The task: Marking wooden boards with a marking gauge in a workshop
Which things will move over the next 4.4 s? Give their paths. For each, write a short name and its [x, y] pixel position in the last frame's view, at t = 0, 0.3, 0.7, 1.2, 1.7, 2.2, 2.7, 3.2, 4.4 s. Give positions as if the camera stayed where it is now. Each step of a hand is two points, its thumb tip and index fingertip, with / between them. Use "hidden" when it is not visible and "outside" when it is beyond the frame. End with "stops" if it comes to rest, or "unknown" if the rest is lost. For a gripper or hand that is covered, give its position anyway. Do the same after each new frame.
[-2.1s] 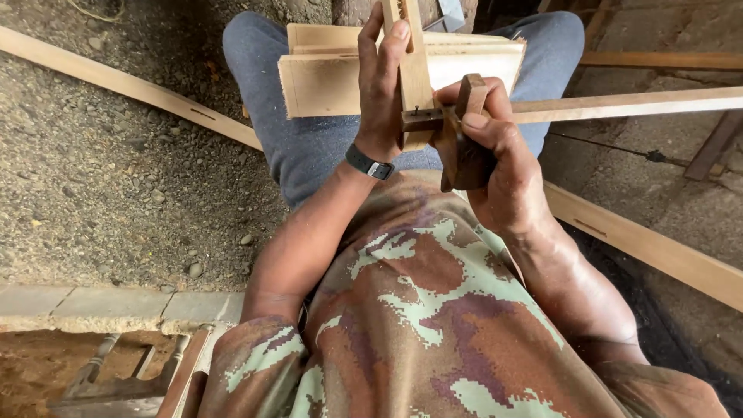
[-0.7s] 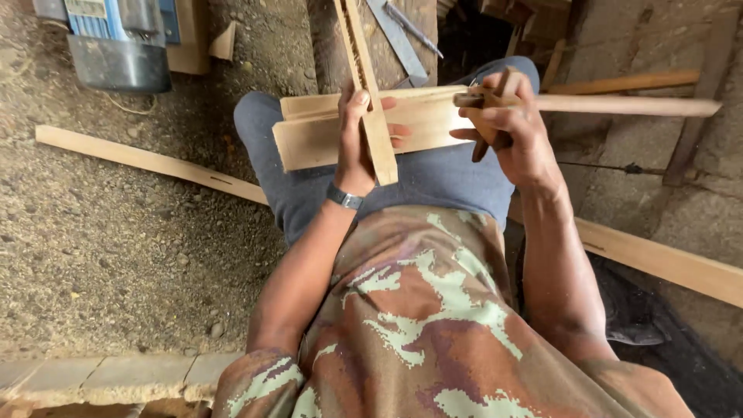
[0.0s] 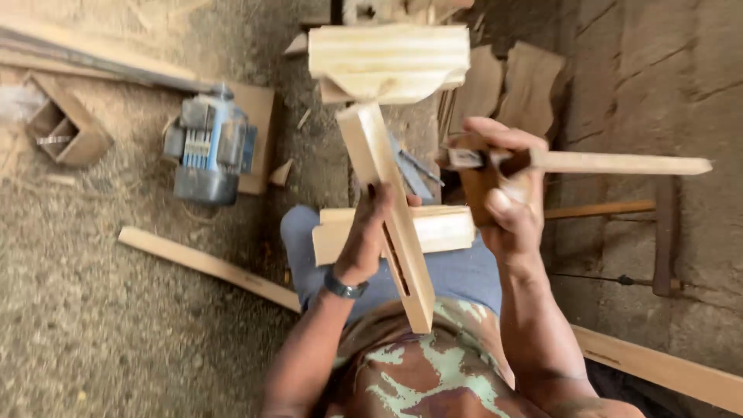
wooden marking gauge: [497, 176] [480, 159] [466, 184] [480, 186] [536, 149] [435, 150] [398, 121] [399, 107] [411, 191]
rectangular mortised wooden board: [387, 215] [426, 233] [425, 236] [433, 243] [399, 201] [366, 124] [378, 113] [375, 106] [372, 154]
left hand: [384, 173]/[413, 190] [456, 214]/[418, 138] [449, 230]/[428, 148] [443, 242]/[426, 151] [418, 179]/[394, 118] [366, 139]/[355, 91] [342, 82]/[367, 80] [345, 78]/[361, 90] [372, 164]/[360, 150]
right hand: [493, 194]/[497, 135] [465, 183]/[476, 118] [462, 227]/[455, 166] [460, 206]/[471, 172] [547, 164]/[565, 105] [435, 154]/[426, 117] [393, 118]/[392, 77] [395, 109]/[401, 63] [415, 189]/[399, 171]

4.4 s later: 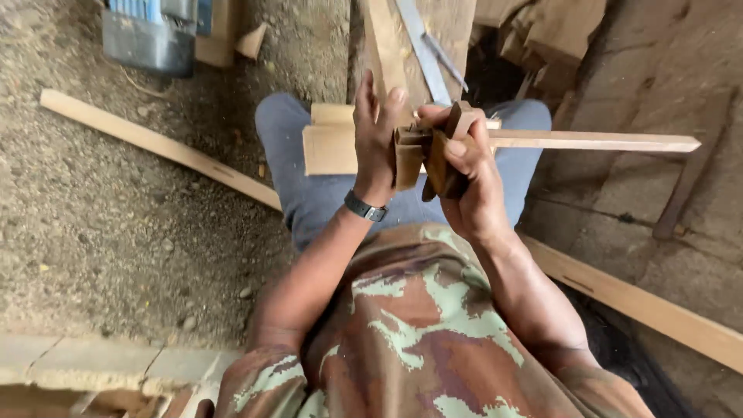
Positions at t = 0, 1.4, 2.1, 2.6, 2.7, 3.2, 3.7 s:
wooden marking gauge: [447, 149] [446, 162] [489, 188] [519, 183] [548, 173] [525, 68] [591, 140]
rectangular mortised wooden board: [390, 81] [389, 108] [386, 94] [354, 79] [342, 75] [365, 85] [418, 95]
left hand: [392, 99]/[371, 71] [395, 127]/[375, 96] [401, 185]/[370, 106] [382, 153]/[320, 65] [323, 155]/[296, 62] [321, 131]/[334, 61] [400, 79]/[422, 44]
right hand: [456, 149]/[433, 119] [454, 155]/[434, 132] [513, 182]/[494, 159] [545, 179]/[526, 151] [560, 175]/[552, 142] [508, 79]/[514, 47] [566, 134]/[590, 121]

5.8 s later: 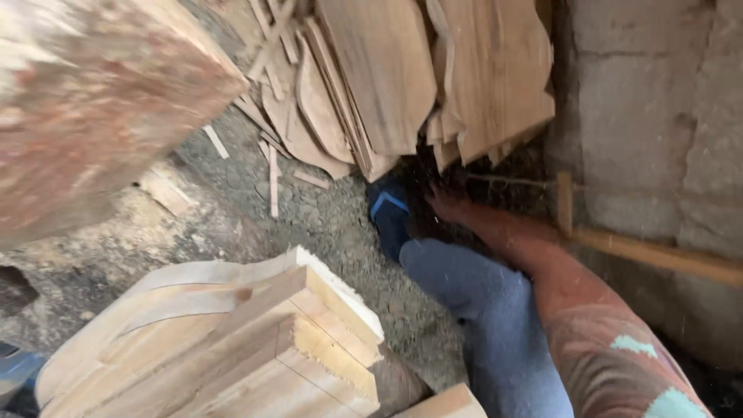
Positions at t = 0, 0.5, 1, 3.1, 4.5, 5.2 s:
curved-edge wooden board: [261, 377] [261, 377] [261, 377] [112, 223] outside outside
blue pen: hidden [413, 217] [68, 377] hidden hidden hidden
right hand: [433, 201]/[427, 190] [424, 227]/[423, 226] [125, 323]/[141, 322] outside outside unknown

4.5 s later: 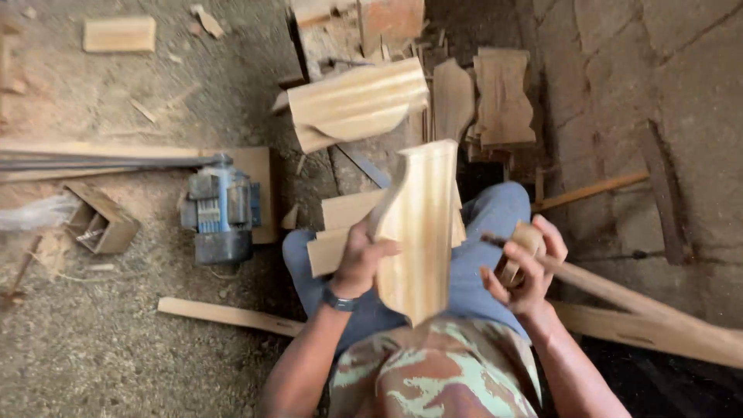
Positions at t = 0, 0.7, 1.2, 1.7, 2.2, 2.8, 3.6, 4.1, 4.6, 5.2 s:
wooden marking gauge: [520, 252] [426, 177] [414, 169] [408, 125] [420, 129] [435, 113] [371, 164] [431, 206] [568, 91] [416, 44]
curved-edge wooden board: [416, 232] [400, 178] [399, 167] [340, 180] [335, 244] [328, 226] [323, 235] [342, 266] [309, 276] [354, 267]
left hand: [406, 252]/[402, 213] [404, 231]/[380, 199] [410, 231]/[380, 197] [364, 239]/[310, 207] [338, 269]/[312, 242] [347, 263]/[296, 235] [318, 269]/[301, 253] [249, 297]/[256, 284] [222, 310]/[225, 273] [274, 293]/[290, 280]
right hand: [479, 266]/[509, 241] [432, 168]/[418, 137] [407, 175]/[397, 121] [422, 122]/[403, 95] [420, 128]/[410, 110] [454, 112]/[439, 78] [376, 180]/[363, 142] [426, 244]/[428, 168] [565, 156]/[544, 118] [442, 129]/[454, 92]

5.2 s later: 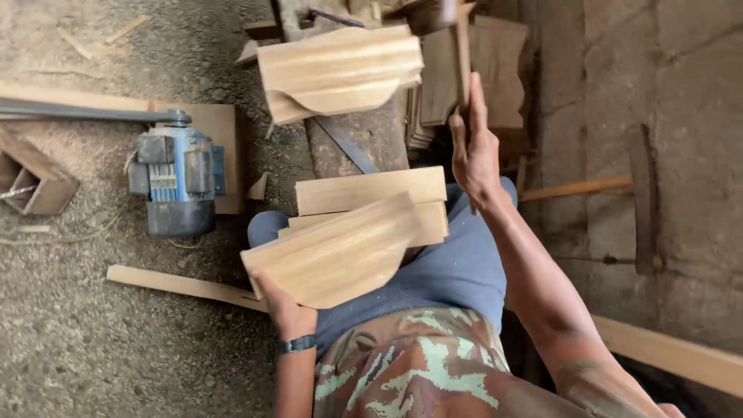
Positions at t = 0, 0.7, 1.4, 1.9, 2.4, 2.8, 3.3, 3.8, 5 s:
wooden marking gauge: [441, 14] [371, 42] [355, 207] [380, 209] [409, 155] [432, 140] [448, 96] [549, 121] [386, 112]
curved-edge wooden board: [337, 250] [351, 253] [319, 260] [319, 260] [369, 245] [384, 241] [357, 259] [320, 172] [368, 131]
left hand: [251, 273]/[267, 258] [292, 275]/[298, 269] [293, 242]/[291, 214] [362, 218]/[335, 177] [277, 281]/[248, 283] [309, 268]/[303, 270] [299, 296]/[289, 274] [303, 175]/[256, 134] [329, 90]/[341, 66]
right hand: [454, 117]/[475, 77] [424, 108]/[422, 74] [432, 229]/[421, 218] [407, 244]/[395, 175] [419, 162]/[405, 143] [438, 146]/[442, 100] [467, 106]/[458, 74] [629, 146]/[552, 59] [387, 114]/[368, 76]

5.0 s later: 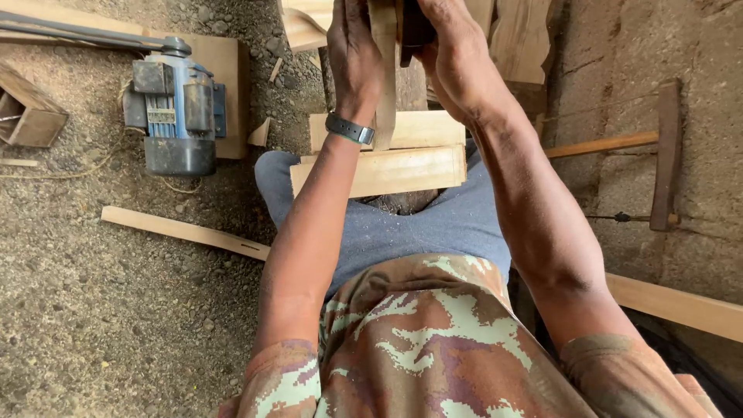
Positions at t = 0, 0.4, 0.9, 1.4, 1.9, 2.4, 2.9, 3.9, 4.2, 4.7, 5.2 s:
wooden marking gauge: [416, 26] [415, 30] [476, 19] [442, 13] outside outside [401, 19] [470, 30] [468, 30] [477, 7] [469, 25]
curved-edge wooden board: [384, 64] [385, 54] [346, 53] [360, 40] [376, 20] [377, 12] [381, 36] [359, 48] [366, 48] [378, 13] [377, 24]
left hand: [349, 3]/outside [412, 100]/[366, 5] [363, 88]/[316, 30] [377, 95]/[337, 21] [386, 93]/[361, 9] [387, 93]/[363, 4] [387, 94]/[368, 11] [375, 76]/[335, 19] [380, 76]/[344, 16] [394, 84]/[350, 8] [392, 91]/[354, 22]
right hand: [417, 29]/outside [410, 8]/outside outside [445, 18]/outside outside outside outside outside [495, 2]/outside [487, 17]/outside [480, 31]/[465, 3]

